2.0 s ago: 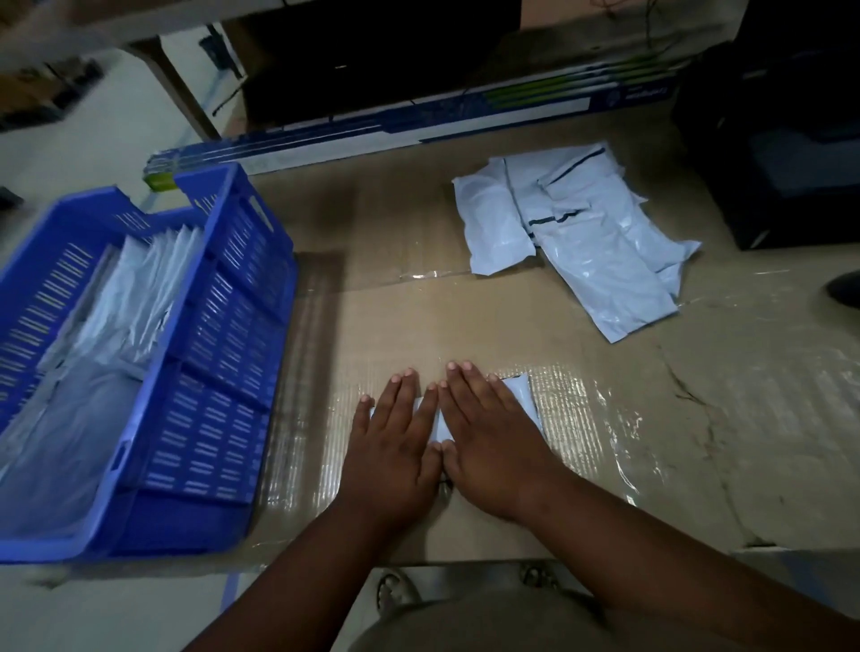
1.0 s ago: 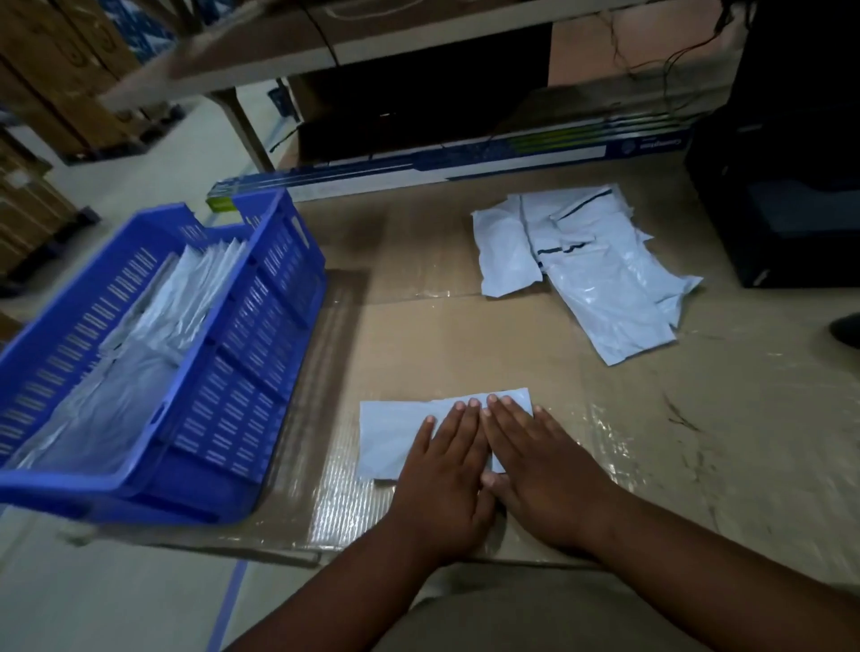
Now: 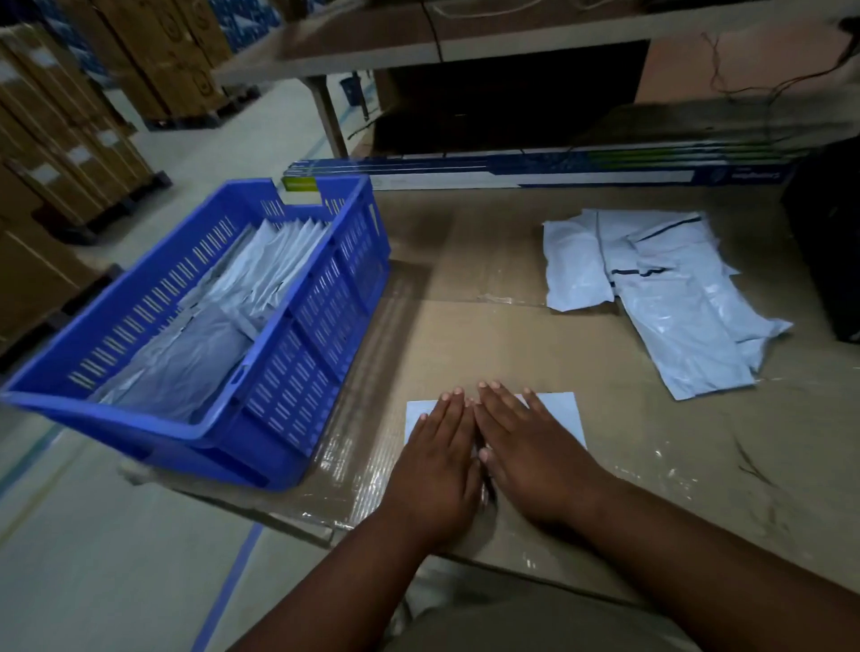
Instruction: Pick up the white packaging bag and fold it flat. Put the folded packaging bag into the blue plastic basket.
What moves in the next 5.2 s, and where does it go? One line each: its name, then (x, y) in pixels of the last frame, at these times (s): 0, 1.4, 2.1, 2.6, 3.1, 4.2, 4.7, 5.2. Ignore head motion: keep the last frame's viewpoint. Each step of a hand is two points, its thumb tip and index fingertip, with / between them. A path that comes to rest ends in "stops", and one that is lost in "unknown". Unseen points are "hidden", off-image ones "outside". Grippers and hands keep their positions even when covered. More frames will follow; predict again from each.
white packaging bag: (494, 430) (498, 448) (241, 310) (193, 350) (171, 349) (188, 365) stops
white packaging bag: (681, 333) (681, 333) (681, 333) (681, 333) (681, 333) (681, 333) (672, 322) (657, 324)
left hand: (476, 458)/(469, 408) (462, 442)/(449, 410) (210, 320)/(174, 332) (161, 394)/(153, 379) (138, 391)/(146, 360) (378, 250)/(375, 236) (636, 350)/(639, 326) (640, 335)/(659, 317)
right hand: (487, 451)/(480, 407) (511, 432)/(514, 401) (285, 253)/(286, 241) (218, 325)/(212, 315) (202, 327)/(187, 324) (434, 239)/(447, 220) (668, 330)/(684, 327) (669, 374)/(682, 346)

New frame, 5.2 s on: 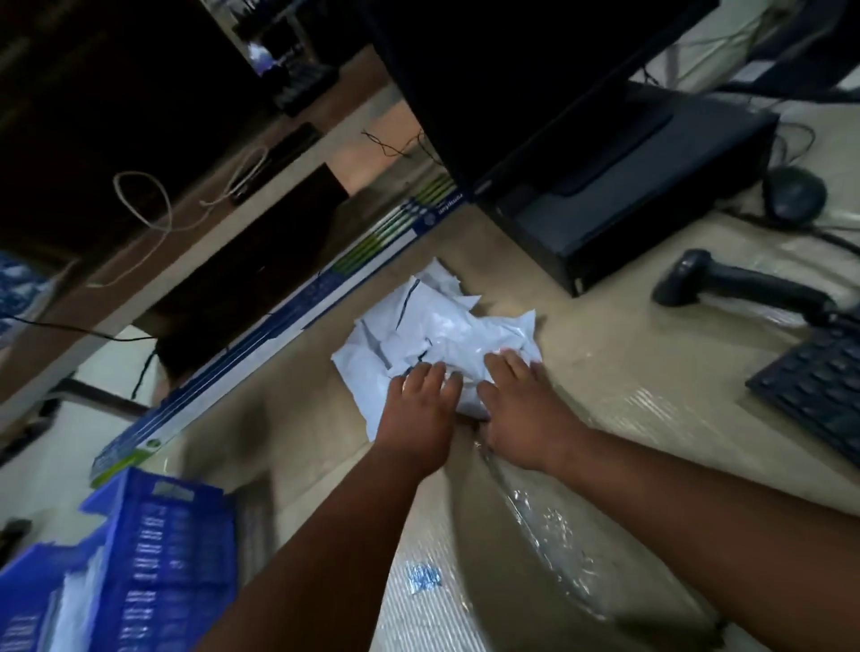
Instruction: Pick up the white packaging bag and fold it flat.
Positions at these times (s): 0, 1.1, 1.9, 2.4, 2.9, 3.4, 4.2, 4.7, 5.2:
white packaging bag: (464, 376) (443, 591) (430, 594) (431, 596) (423, 582) (429, 587) (425, 586) (421, 590) (420, 595)
left hand: (443, 419)/(448, 387) (371, 602)/(361, 622) (430, 601)/(398, 555) (433, 606)/(396, 554) (411, 630)/(385, 577) (401, 630)/(376, 579) outside/(339, 651) outside/(349, 629) (429, 633)/(398, 580)
right hand: (488, 431)/(484, 392) (471, 538)/(495, 543) (433, 581)/(410, 533) (432, 587)/(408, 533) (409, 604)/(389, 558) (407, 610)/(389, 559) outside/(374, 594) outside/(374, 603) (427, 610)/(418, 560)

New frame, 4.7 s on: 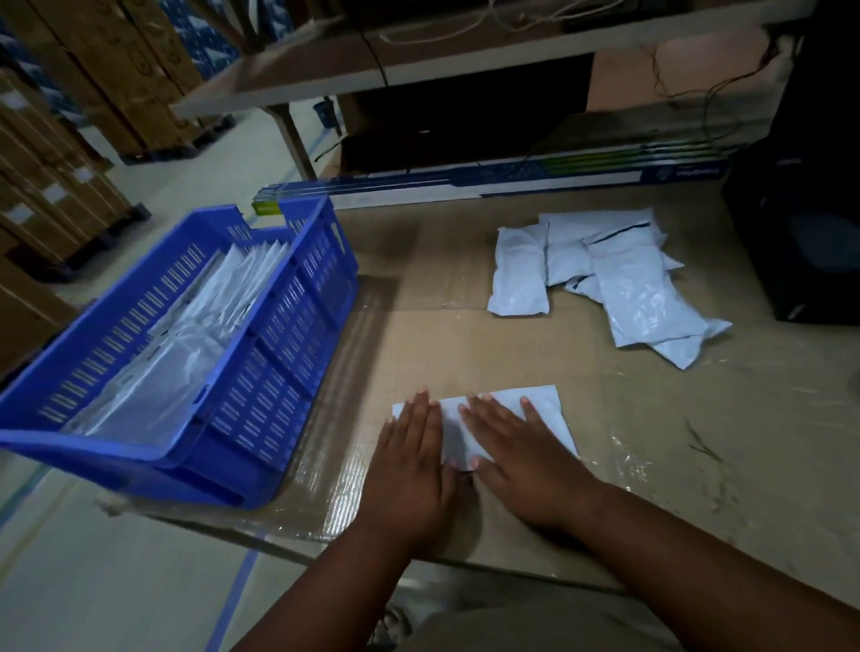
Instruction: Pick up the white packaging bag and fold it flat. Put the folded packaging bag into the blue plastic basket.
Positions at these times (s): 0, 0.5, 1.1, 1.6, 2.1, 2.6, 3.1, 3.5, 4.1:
white packaging bag: (484, 430) (479, 434) (470, 433) (476, 429) (460, 424) (229, 324) (164, 364) (165, 390) (168, 384)
left hand: (451, 460)/(432, 409) (489, 453)/(484, 406) (403, 457)/(385, 410) (453, 447)/(435, 395) (423, 421)/(408, 397) (203, 330)/(157, 352) (124, 417)/(94, 413) (123, 412)/(103, 414) (122, 419)/(123, 407)
right hand: (475, 455)/(462, 406) (508, 435)/(505, 406) (527, 439)/(536, 391) (507, 445)/(505, 395) (483, 402)/(497, 386) (241, 274)/(255, 266) (177, 337)/(174, 321) (178, 361)/(186, 364) (181, 340)/(173, 347)

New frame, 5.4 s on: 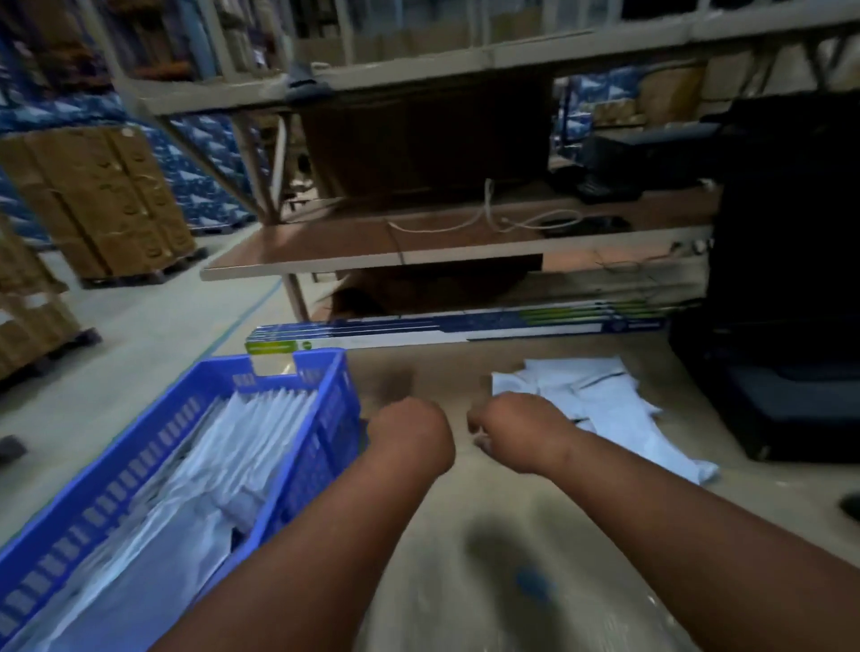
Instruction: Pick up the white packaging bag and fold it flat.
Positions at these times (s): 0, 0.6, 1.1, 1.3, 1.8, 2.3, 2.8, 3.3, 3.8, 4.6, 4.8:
white packaging bag: (629, 417) (632, 419) (611, 421) (606, 430) (505, 603) (492, 615) (486, 626) (486, 620) stops
left hand: (434, 454)/(423, 426) (547, 461)/(537, 442) (524, 462)/(512, 447) (520, 467)/(511, 412) (460, 591)/(452, 567) (478, 584)/(474, 560) (522, 624)/(512, 561) (518, 622)/(509, 557) (481, 631)/(478, 572) (474, 625)/(446, 560) (465, 629)/(431, 555)
right hand: (473, 434)/(470, 427) (595, 454)/(612, 436) (622, 462)/(622, 433) (628, 457)/(611, 446) (569, 549)/(545, 538) (538, 576)/(534, 541) (533, 615)/(525, 558) (528, 610)/(525, 555) (498, 616)/(488, 565) (492, 617)/(490, 560) (487, 614)/(486, 557)

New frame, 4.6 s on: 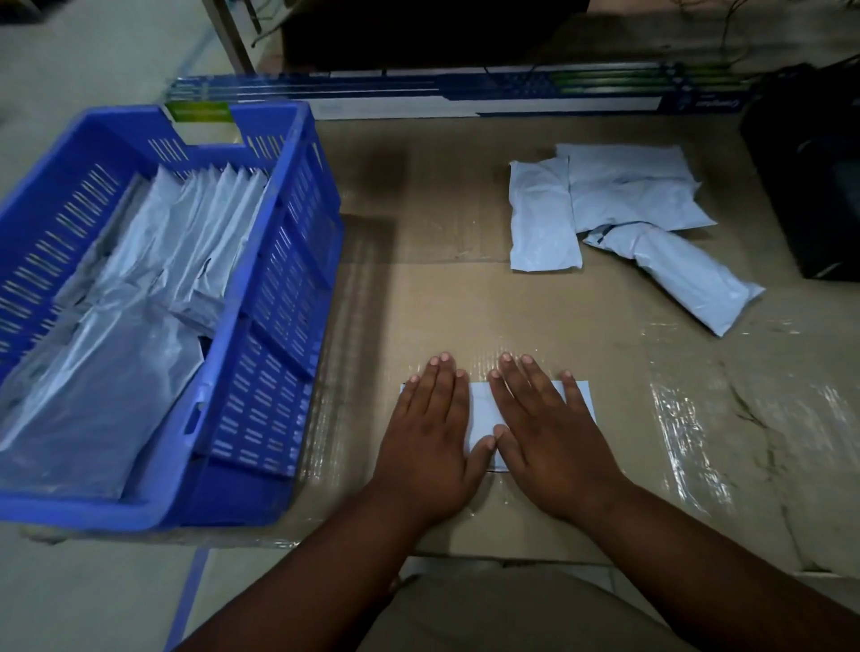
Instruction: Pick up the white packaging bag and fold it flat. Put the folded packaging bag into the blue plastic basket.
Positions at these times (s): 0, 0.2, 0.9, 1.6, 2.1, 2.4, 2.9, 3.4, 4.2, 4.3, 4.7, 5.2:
white packaging bag: (497, 425) (496, 427) (514, 428) (520, 430) (517, 430) (532, 434) (525, 438) (471, 409) outside (9, 420) (20, 385) outside
left hand: (485, 434)/(456, 374) (476, 437)/(439, 369) (456, 475)/(434, 409) (524, 472)/(512, 403) (457, 451)/(420, 390) (491, 439)/(472, 381) (472, 430)/(438, 339) (381, 382)/(352, 358) (63, 434)/outside (75, 440)/(30, 430) (52, 432)/(54, 391) (34, 426)/(32, 395)
right hand: (503, 426)/(503, 375) (500, 425)/(500, 373) (471, 474)/(464, 413) (540, 450)/(549, 397) (544, 440)/(552, 378) (523, 442)/(514, 386) (524, 424)/(520, 350) (481, 353)/(508, 332) (151, 290)/(135, 285) (167, 310)/(141, 308) (135, 322)/(132, 316) (109, 318)/(111, 295)

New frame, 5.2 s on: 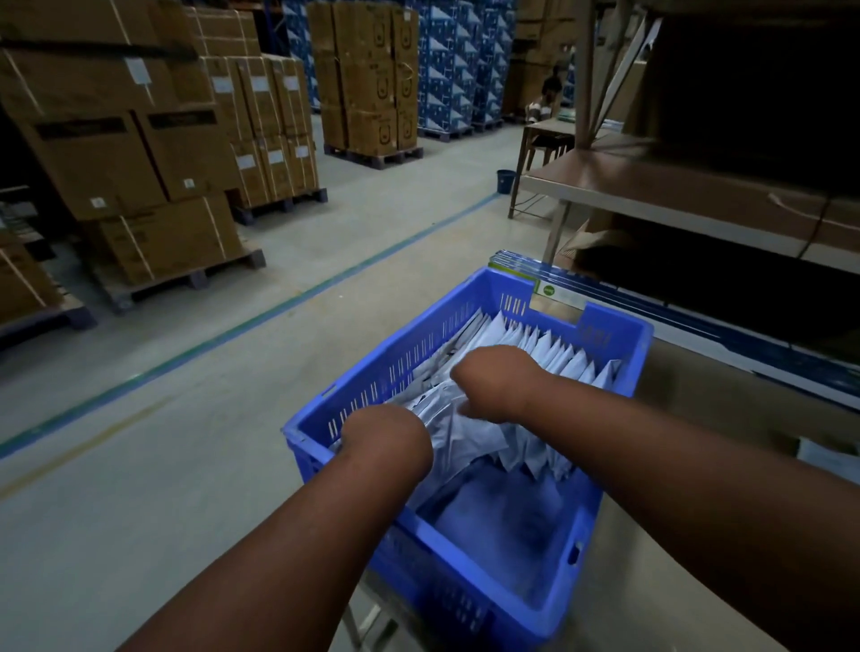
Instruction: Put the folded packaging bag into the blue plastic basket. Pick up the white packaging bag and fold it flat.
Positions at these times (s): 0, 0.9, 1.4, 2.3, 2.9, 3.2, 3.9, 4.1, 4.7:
white packaging bag: (454, 441) (443, 421) (474, 428) (580, 522) stops
white packaging bag: (859, 518) (859, 518) (859, 518) (859, 518) outside outside outside outside outside
left hand: (399, 461)/(396, 434) (393, 462)/(389, 433) (437, 446)/(427, 407) outside outside outside/(859, 536) (784, 621)/(761, 634) outside/(843, 633) outside
right hand: (462, 407)/(467, 391) (501, 443)/(484, 443) (510, 430)/(487, 437) outside outside outside outside outside outside

